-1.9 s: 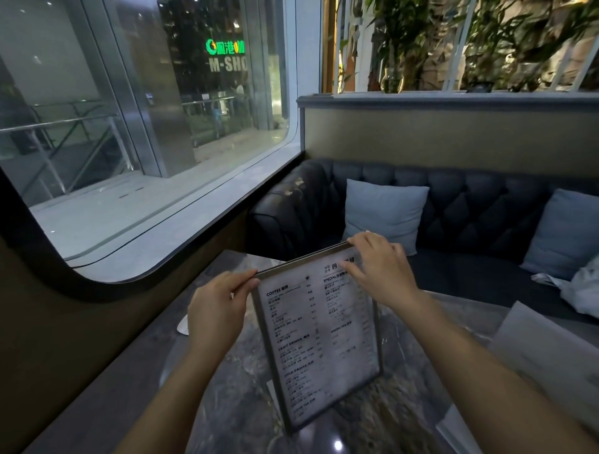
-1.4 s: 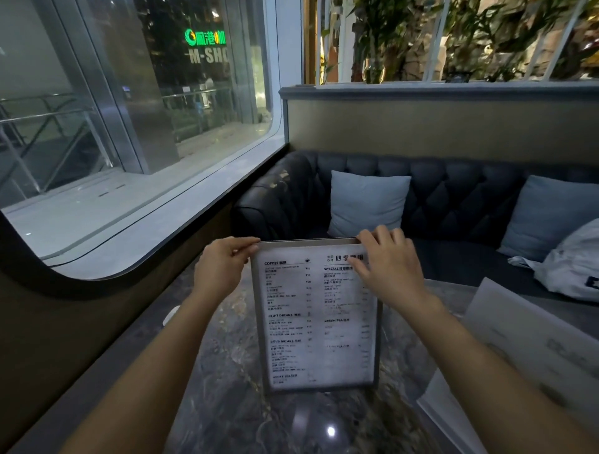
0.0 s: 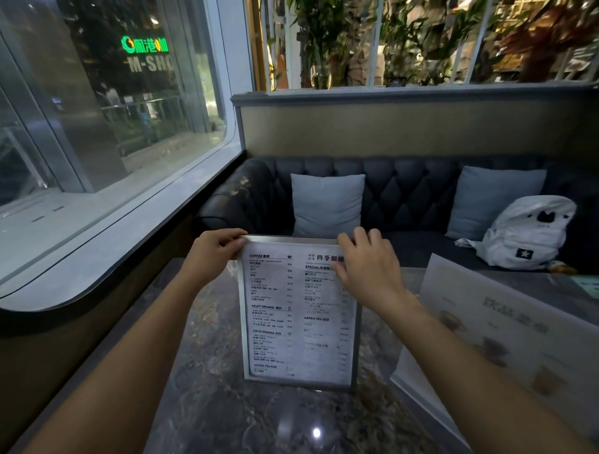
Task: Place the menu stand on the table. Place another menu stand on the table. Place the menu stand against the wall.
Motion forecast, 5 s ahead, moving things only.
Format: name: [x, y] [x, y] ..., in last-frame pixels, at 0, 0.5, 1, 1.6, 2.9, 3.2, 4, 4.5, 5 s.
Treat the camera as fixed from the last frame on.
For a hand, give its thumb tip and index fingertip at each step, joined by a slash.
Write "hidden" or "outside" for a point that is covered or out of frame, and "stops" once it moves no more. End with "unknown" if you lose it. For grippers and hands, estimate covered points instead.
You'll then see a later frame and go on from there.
clear acrylic illustrated drink menu stand: [496, 351] [496, 351] [496, 351] [495, 370] [476, 360] stops
left hand: [243, 241]/[247, 234] [319, 222]/[318, 208] [462, 259]/[462, 243] [433, 268]/[450, 265] [433, 282]/[450, 273] [427, 275]/[431, 251] [248, 240]/[246, 223] [243, 274]/[239, 261] [245, 313]/[251, 308]
right hand: [334, 260]/[344, 242] [381, 252]/[389, 225] [566, 313]/[581, 301] [595, 330]/outside [566, 300]/[565, 295] [560, 305]/[565, 270] [342, 238]/[355, 218] [345, 263]/[369, 256] [356, 316]/[349, 321]

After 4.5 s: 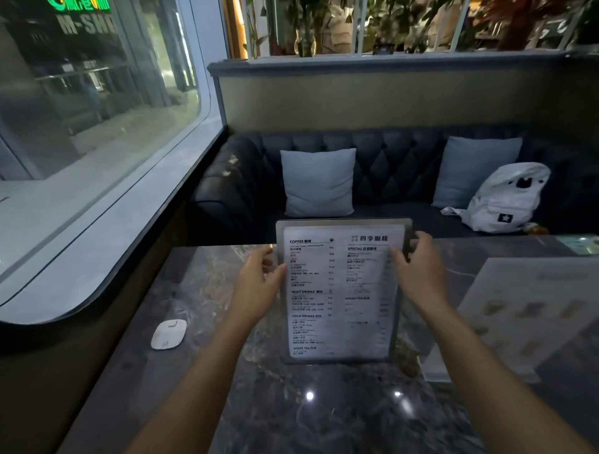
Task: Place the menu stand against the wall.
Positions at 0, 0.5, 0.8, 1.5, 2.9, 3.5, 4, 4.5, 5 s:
gray-framed coffee menu stand: [341, 292] [341, 291] [341, 291] [262, 299] outside outside outside outside outside
left hand: [285, 261]/[276, 247] [283, 299]/[288, 294] [284, 300]/[289, 296] [197, 328]/[201, 329] outside outside outside outside outside
right hand: [391, 241]/[410, 233] [396, 292]/[390, 297] [394, 292]/[390, 293] [317, 284]/[315, 282] [127, 411]/[126, 401] [151, 445]/[161, 413] outside/[167, 429] outside/[161, 428] outside/[166, 426]

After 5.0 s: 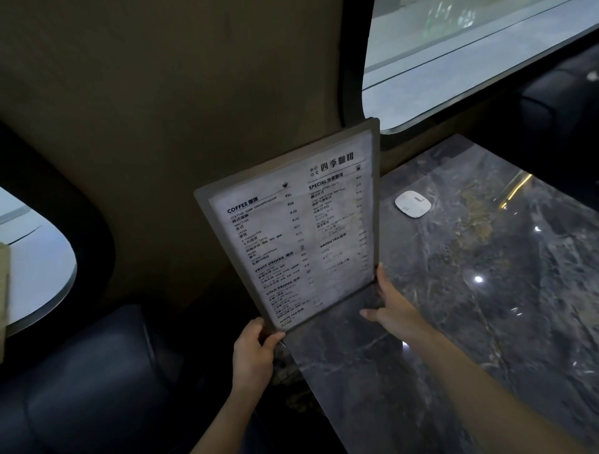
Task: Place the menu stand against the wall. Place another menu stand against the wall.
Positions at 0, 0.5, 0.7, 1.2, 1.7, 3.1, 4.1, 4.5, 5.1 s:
gray-framed coffee menu stand: [303, 231] [283, 209] [279, 202] [268, 193] [267, 191] [256, 202] stops
left hand: [281, 330]/[280, 323] [265, 304]/[266, 294] [263, 298]/[262, 286] [258, 289]/[256, 276] [259, 288]/[256, 277] outside/[597, 408] outside outside [542, 296]/[546, 300]
right hand: [356, 312]/[377, 262] [332, 289]/[357, 243] [330, 282]/[353, 238] [323, 272]/[346, 228] [325, 266]/[345, 224] outside outside outside outside

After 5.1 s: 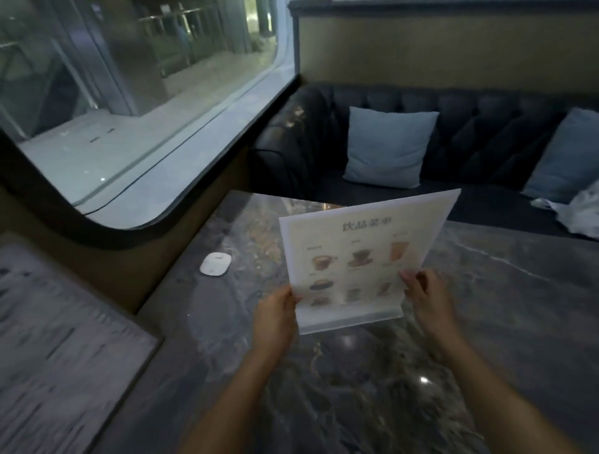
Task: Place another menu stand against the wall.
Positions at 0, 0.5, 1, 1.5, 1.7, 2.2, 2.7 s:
clear acrylic illustrated drink menu stand: [358, 264] [237, 236] [169, 219] [147, 220] [159, 227] [149, 230] [124, 225]
left hand: [297, 293]/[303, 293] [188, 280]/[195, 285] [118, 267]/[130, 261] [125, 280]/[90, 249] [136, 282]/[87, 255] [56, 241]/[19, 223] [34, 216]/[35, 215]
right hand: [401, 269]/[402, 275] [281, 233]/[285, 234] [214, 210]/[217, 209] [188, 208]/[189, 208] [182, 209]/[185, 210] [175, 208]/[181, 210] [173, 215]/[178, 213]

